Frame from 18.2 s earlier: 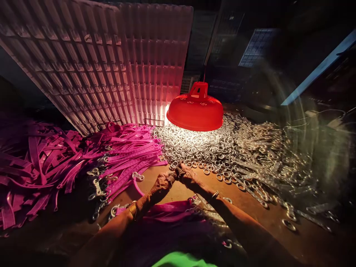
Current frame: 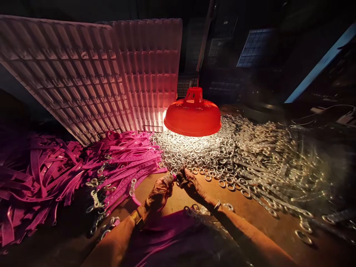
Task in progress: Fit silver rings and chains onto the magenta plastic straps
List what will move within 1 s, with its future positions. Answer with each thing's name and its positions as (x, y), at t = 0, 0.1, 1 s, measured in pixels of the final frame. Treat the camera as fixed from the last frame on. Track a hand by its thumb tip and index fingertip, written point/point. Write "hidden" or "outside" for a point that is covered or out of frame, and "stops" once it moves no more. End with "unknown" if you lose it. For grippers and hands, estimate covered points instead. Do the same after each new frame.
magenta plastic strap with silver clasp: (173, 178) (173, 179) (179, 222)
left hand: (173, 177)/(170, 182) (174, 179)/(172, 184) (182, 211)/(177, 225)
right hand: (180, 175)/(180, 178) (180, 178)/(179, 178) (183, 231)/(182, 221)

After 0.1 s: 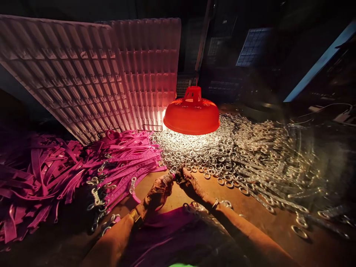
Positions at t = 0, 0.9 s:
magenta plastic strap with silver clasp: (172, 177) (178, 218)
left hand: (173, 177)/(171, 181) (181, 207)/(176, 221)
right hand: (179, 176)/(179, 176) (182, 226)/(181, 217)

